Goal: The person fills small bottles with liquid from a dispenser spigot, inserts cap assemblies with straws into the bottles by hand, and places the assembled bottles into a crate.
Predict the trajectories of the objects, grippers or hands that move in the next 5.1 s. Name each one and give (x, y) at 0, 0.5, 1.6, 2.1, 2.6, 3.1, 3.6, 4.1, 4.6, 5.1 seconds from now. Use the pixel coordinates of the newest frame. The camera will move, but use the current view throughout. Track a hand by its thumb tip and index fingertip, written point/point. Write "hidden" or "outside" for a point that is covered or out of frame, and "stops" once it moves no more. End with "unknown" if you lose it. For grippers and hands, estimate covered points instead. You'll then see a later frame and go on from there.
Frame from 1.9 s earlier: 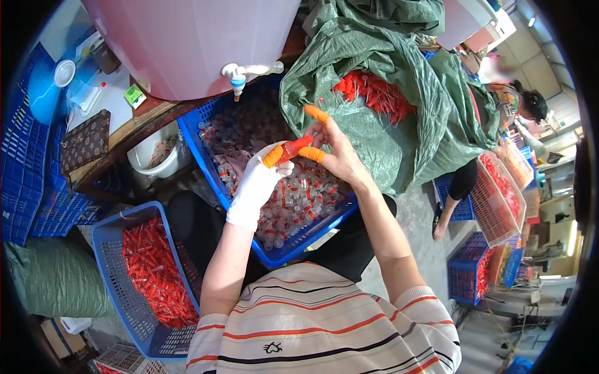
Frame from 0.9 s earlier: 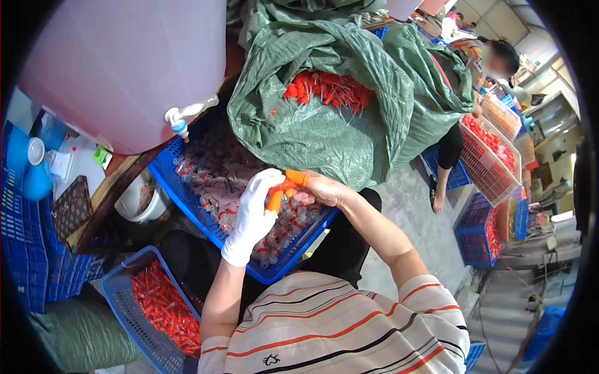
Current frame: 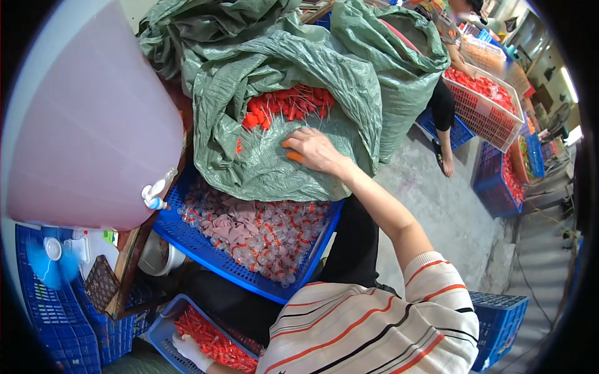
small clear bottle: hidden hidden hidden (274, 222) (171, 211) (175, 210) (177, 207) (192, 221) (210, 223) (223, 223)
red cap with straw: hidden hidden (296, 136) (269, 161) (182, 178) (175, 178) (170, 167) (173, 196) (203, 210) (226, 210)
left hand: (180, 337)/(171, 330) (293, 186)/(282, 161) (260, 234)/(262, 226) (276, 227)/(272, 213) (174, 218)/(165, 205) (180, 215)/(172, 204) (183, 219)/(173, 204) (195, 234)/(189, 213) (216, 230)/(210, 216) (229, 233)/(222, 216)
right hand: (290, 155)/(286, 143) (302, 83)/(309, 69) (300, 142)/(298, 131) (270, 171)/(264, 156) (186, 192)/(177, 175) (180, 187)/(172, 176) (172, 183)/(164, 167) (176, 203)/(167, 193) (206, 220)/(201, 213) (231, 223)/(220, 206)

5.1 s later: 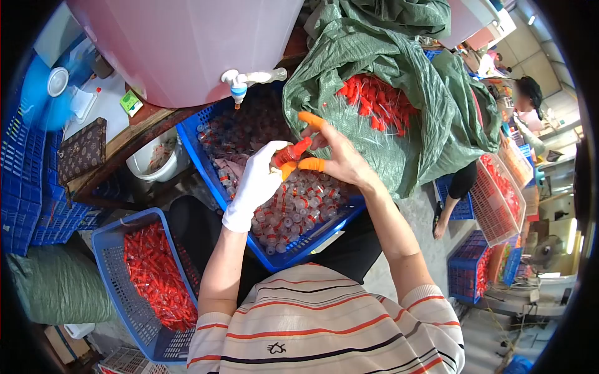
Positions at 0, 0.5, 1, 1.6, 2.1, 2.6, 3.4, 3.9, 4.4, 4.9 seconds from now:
small clear bottle: (284, 156) (293, 173) (291, 183) (287, 206) (227, 146) (229, 136) (230, 138) (252, 154) (264, 159) (268, 164)
red cap with straw: (302, 145) (310, 170) (301, 182) (298, 203) (208, 137) (211, 125) (212, 127) (238, 137) (252, 138) (256, 143)
small clear bottle: hidden hidden hidden hidden (234, 126) (239, 113) (239, 116) (268, 137) (283, 142) (287, 150)
red cap with straw: hidden hidden hidden (383, 122) (376, 93) (278, 81) (281, 83) (286, 108) (300, 129) (303, 143)
left hand: (283, 168)/(289, 148) (291, 181)/(300, 163) (288, 188)/(290, 174) (290, 209)/(295, 200) (220, 133)/(230, 120) (221, 123)/(234, 110) (223, 124)/(237, 113) (249, 141)/(266, 133) (271, 145)/(282, 136) (283, 159)/(287, 147)
right hand: (306, 158)/(305, 137) (312, 174)/(319, 166) (299, 185)/(298, 182) (379, 126)/(383, 121) (370, 104)/(374, 89) (279, 94)/(276, 79) (284, 96)/(281, 78) (284, 118)/(277, 105) (296, 140)/(290, 128) (301, 153)/(307, 139)

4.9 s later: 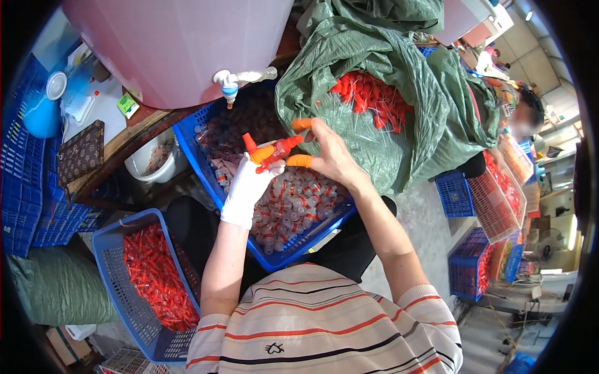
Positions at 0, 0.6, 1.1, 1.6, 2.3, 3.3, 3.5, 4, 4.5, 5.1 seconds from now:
red cap with straw: (249, 142) (257, 160) hidden hidden hidden hidden hidden hidden hidden hidden
red cap with straw: (295, 141) (294, 160) hidden hidden hidden hidden hidden hidden hidden hidden
small clear bottle: hidden hidden hidden hidden hidden (229, 110) (231, 114) (231, 115) (238, 130) (288, 161)
red cap with straw: hidden hidden hidden hidden hidden (283, 63) (267, 80) (269, 76) (264, 85) (306, 155)
green woven sack: (358, 108) (358, 108) (361, 101) (380, 101) (355, 121) stops
left hand: (276, 157)/(280, 146) (277, 167)/(276, 149) (152, 268)/(142, 262) (247, 173)/(240, 156) (274, 192)/(277, 183) (226, 125)/(223, 100) (229, 126)/(229, 106) (228, 128)/(229, 107) (231, 143)/(238, 121) (288, 174)/(293, 153)
right hand: (293, 151)/(299, 136) (291, 165)/(290, 160) (306, 85)/(317, 78) (328, 88)/(327, 81) (375, 119)/(376, 109) (279, 79)/(278, 57) (265, 90)/(264, 78) (269, 88)/(266, 72) (262, 96)/(257, 78) (305, 165)/(303, 151)

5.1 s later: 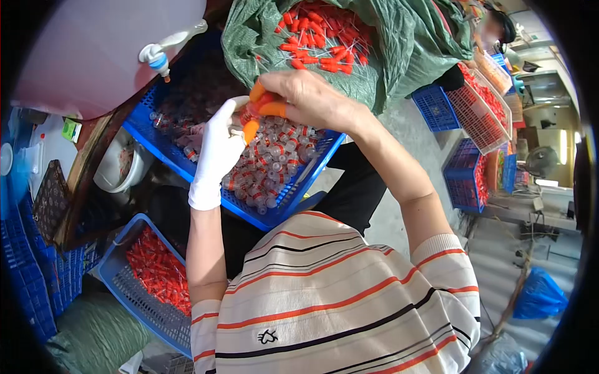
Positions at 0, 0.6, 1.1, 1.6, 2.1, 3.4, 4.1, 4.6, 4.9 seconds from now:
small clear bottle: (248, 114) (273, 145) (282, 136) (134, 251) hidden hidden hidden hidden hidden
red cap with straw: (265, 100) (289, 135) (295, 132) (129, 235) hidden hidden hidden hidden hidden
small clear bottle: hidden hidden hidden hidden hidden (177, 93) (196, 110) (299, 107) (309, 101)
left hand: (253, 127)/(251, 103) (273, 158)/(276, 134) (282, 151)/(285, 121) (137, 252)/(123, 244) (148, 232)/(132, 214) (182, 101)/(174, 85) (207, 112)/(202, 97) (301, 107)/(302, 98) (304, 101)/(306, 95)
right hand: (267, 113)/(260, 98) (291, 144)/(289, 129) (295, 133)/(293, 132) (319, 129)/(319, 124) (312, 132)/(311, 131) (282, 46)/(276, 27) (312, 94)/(308, 82) (323, 106)/(320, 91) (335, 41)/(340, 40)

